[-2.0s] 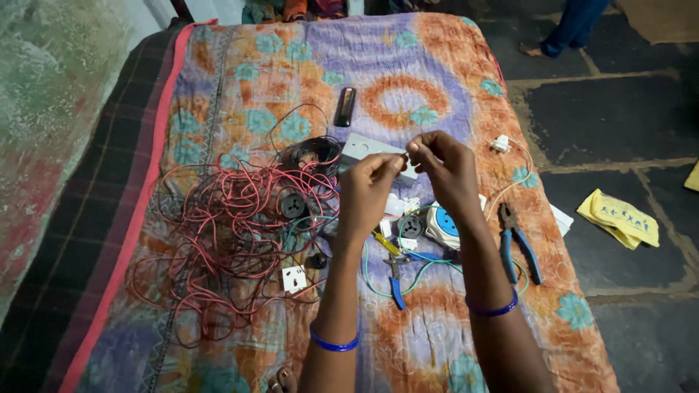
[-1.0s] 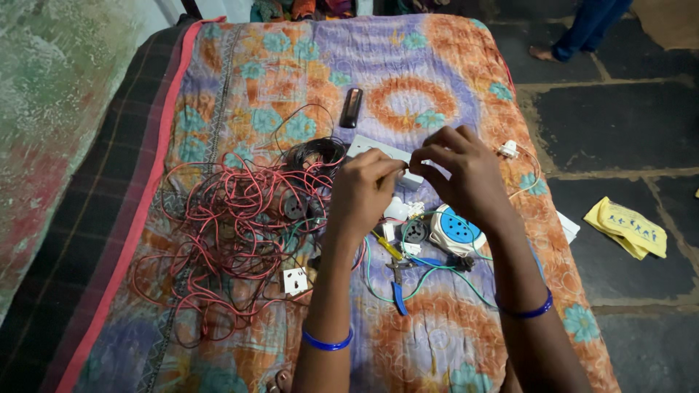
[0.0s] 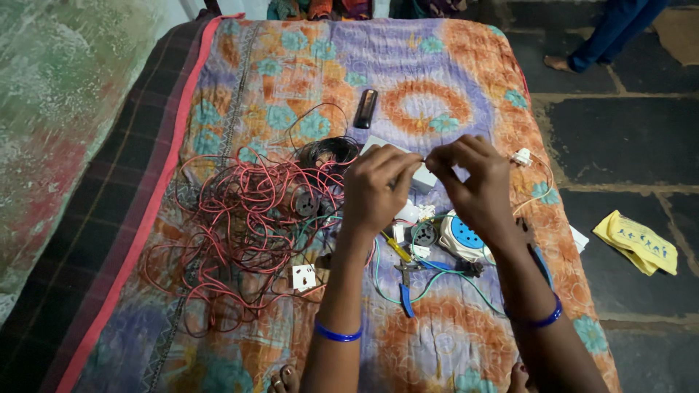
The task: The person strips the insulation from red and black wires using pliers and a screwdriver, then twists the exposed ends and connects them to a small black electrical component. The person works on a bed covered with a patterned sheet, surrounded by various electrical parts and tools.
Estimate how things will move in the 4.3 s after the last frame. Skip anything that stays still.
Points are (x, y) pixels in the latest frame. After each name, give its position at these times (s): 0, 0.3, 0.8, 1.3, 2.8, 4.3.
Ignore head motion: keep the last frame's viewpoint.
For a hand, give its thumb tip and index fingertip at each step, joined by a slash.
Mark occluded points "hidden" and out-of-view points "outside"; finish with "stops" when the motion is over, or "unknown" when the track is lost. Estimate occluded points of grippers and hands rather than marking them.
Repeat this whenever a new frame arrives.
thin black wire: (424, 160) (426, 159) (420, 152) (405, 145) (383, 154) (390, 266)
left hand: (416, 163)/(417, 158) (419, 162)/(419, 157) (413, 155)/(411, 153) (398, 152)/(397, 152) (367, 157)/(364, 153) (365, 212)/(363, 215)
right hand: (430, 163)/(435, 158) (434, 161)/(439, 147) (428, 147)/(426, 152) (419, 140)/(416, 139) (403, 152)/(396, 152) (399, 211)/(397, 209)

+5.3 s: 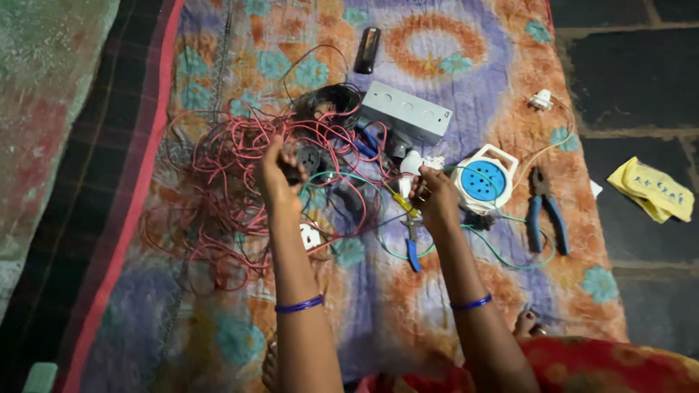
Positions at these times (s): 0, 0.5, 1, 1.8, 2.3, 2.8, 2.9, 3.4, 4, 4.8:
small black plug cap: (291, 172) hidden hidden hidden hidden (421, 155) (416, 151) (411, 138) (421, 140) (440, 158)
red wire: (242, 180) (248, 178) (258, 174) stops
thin black wire: (391, 221) (441, 199) (527, 162) (456, 234) (470, 222) (457, 177) (456, 171) (439, 155) (436, 156) (448, 179)
left hand: (275, 137)/(282, 158) (338, 143)/(346, 145) (411, 110)/(425, 106) (455, 167)/(462, 177) (432, 174)/(433, 182) (413, 153)/(417, 141) (406, 146)/(411, 133) (398, 132)/(401, 130) (410, 133)/(410, 131) (426, 147)/(431, 131)
right hand: (424, 170)/(422, 174) (447, 152)/(444, 160) (562, 128)/(552, 138) (519, 222)/(513, 229) (516, 201)/(510, 203) (473, 170)/(472, 164) (467, 164)/(464, 158) (437, 165)/(435, 165) (438, 165)/(435, 163) (451, 171)/(466, 168)

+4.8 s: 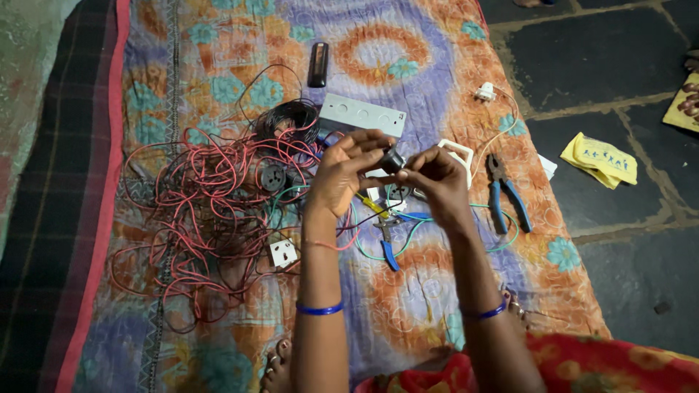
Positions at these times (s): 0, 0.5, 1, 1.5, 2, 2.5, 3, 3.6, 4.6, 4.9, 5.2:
small black plug cap: (391, 160) (382, 149) (377, 265) (382, 317) (383, 195) (334, 172) (266, 141) hidden (309, 144) (310, 144) (315, 144)
thin black wire: (398, 180) (388, 186) (381, 207) (367, 247) (353, 289) stops
left hand: (375, 152)/(377, 136) (373, 140)/(369, 128) (368, 142)/(364, 128) (350, 204)/(339, 207) (341, 231)/(339, 238) (327, 160)/(329, 151) (254, 136)/(256, 126) (339, 164)/(341, 157) (296, 129)/(308, 127) (300, 132)/(305, 131) (307, 134)/(309, 131)
right hand: (403, 172)/(416, 167) (405, 171)/(403, 171) (390, 182)/(386, 184) (376, 327)/(361, 296) (383, 188)/(380, 189) (351, 209)/(348, 199) (345, 247)/(333, 239) (383, 165)/(379, 164) (366, 192)/(358, 192) (368, 187)/(360, 184) (367, 185)/(358, 183)

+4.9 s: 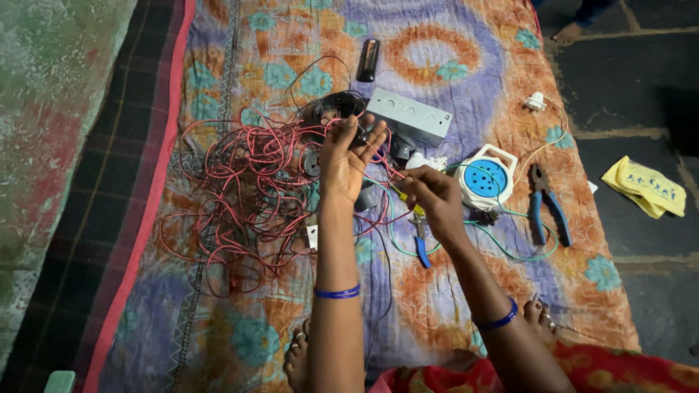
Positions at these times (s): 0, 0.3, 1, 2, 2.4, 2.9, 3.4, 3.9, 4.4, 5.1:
small black plug cap: (359, 133) (365, 134) (395, 147) (338, 120) (323, 115) (362, 144) (368, 141) (375, 144) (398, 152) (397, 148)
thin black wire: (388, 278) (388, 278) (388, 278) (373, 246) (368, 234) (396, 167) (395, 169) (395, 166) (401, 168) (407, 169)
left hand: (350, 122)/(354, 121) (357, 124)/(359, 121) (380, 126)/(395, 128) (322, 102)/(336, 100) (307, 97)/(315, 99) (349, 124)/(368, 127) (352, 126)/(361, 124) (361, 125)/(368, 130) (389, 130)/(390, 127) (391, 131)/(399, 124)
right hand: (410, 181)/(402, 178) (410, 179)/(400, 176) (406, 158)/(422, 156) (348, 291)/(339, 273) (386, 233)/(372, 228) (400, 177)/(390, 174) (403, 179)/(399, 185) (407, 176)/(401, 183) (405, 164)/(406, 171) (416, 176)/(410, 177)

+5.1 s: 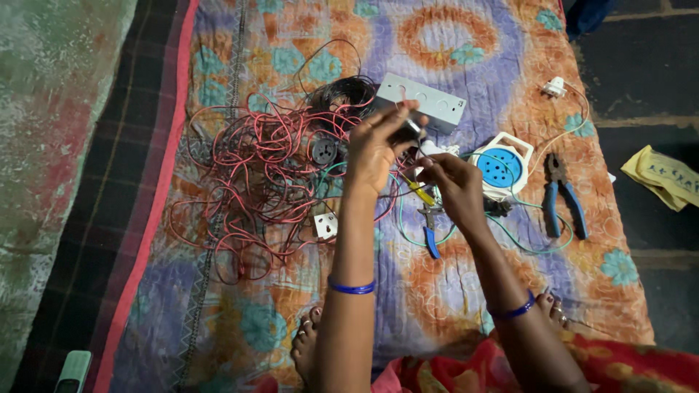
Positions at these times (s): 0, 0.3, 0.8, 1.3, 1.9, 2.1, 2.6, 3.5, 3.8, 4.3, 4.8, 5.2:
small black plug cap: (407, 131) (419, 135) (420, 152) (401, 170) (346, 188) (331, 193) (297, 204) stops
red wire: (262, 166) (262, 165) (260, 166) (257, 167) (255, 153) (255, 160) (260, 159) (267, 147) (257, 156) (255, 158) (255, 163) (259, 168)
thin black wire: (417, 153) (414, 156) (433, 110) (459, 124) (409, 132) (403, 142) (436, 147) (434, 159) hidden hidden hidden hidden
black plug insert with green wire: (497, 207) (497, 207) (497, 207) (497, 207) (497, 207) (497, 207) (497, 207) (497, 207) (497, 207) (488, 201) (499, 180) (485, 178)
left hand: (401, 112)/(409, 105) (419, 122)/(427, 116) (422, 133)/(434, 130) (413, 154)/(411, 170) (309, 167)/(306, 167) (320, 189)/(315, 166) (432, 148)/(430, 157) (434, 159)/(431, 166) (424, 162)/(423, 169) (437, 190)/(436, 196) (425, 208)/(422, 211) (474, 175)/(470, 161)
right hand: (426, 161)/(419, 161) (417, 156)/(413, 158) (433, 120)/(433, 117) (521, 71)/(514, 74) (475, 118)/(470, 119) (458, 137)/(453, 136) (452, 139)/(450, 137) (450, 150)/(444, 143) (531, 177)/(525, 176) (485, 197)/(491, 195) (509, 185)/(500, 182) (494, 180)/(481, 179)

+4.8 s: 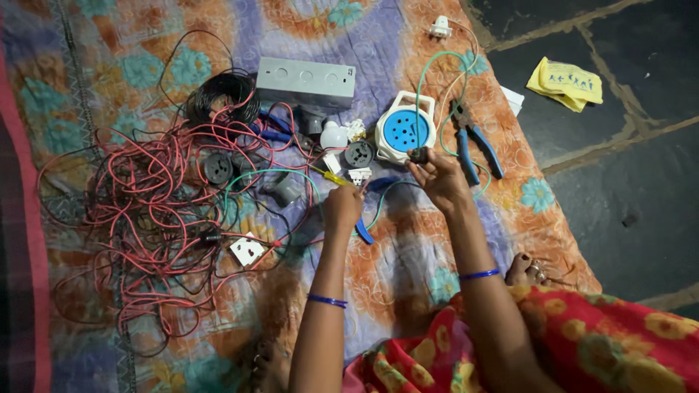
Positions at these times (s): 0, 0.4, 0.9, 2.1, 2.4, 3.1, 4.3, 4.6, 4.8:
black plug insert with green wire: (418, 156) (403, 158) (407, 165) (391, 157) (341, 149) (319, 154) (382, 211) hidden hidden
grey bulb holder: (311, 121) (311, 121) (311, 121) (311, 121) (311, 121) (311, 121) (332, 119) (368, 84) (392, 101)
yellow screwdriver: (333, 177) (333, 177) (333, 177) (333, 177) (333, 177) (330, 195) stops
left hand: (360, 195)/(358, 198) (391, 158)/(384, 143) (398, 165)/(399, 159) (398, 159)/(387, 142) (337, 137)/(340, 130) (313, 142)/(319, 141) (359, 192)/(350, 177) (400, 222)/(401, 198) (390, 206)/(387, 196)
right hand: (432, 153)/(424, 151) (417, 152)/(404, 154) (420, 149)/(410, 160) (405, 139)/(386, 147) (404, 140)/(398, 142) (348, 199)/(351, 195) (343, 107)/(347, 109) (392, 79)/(385, 88) (417, 95)/(412, 104)

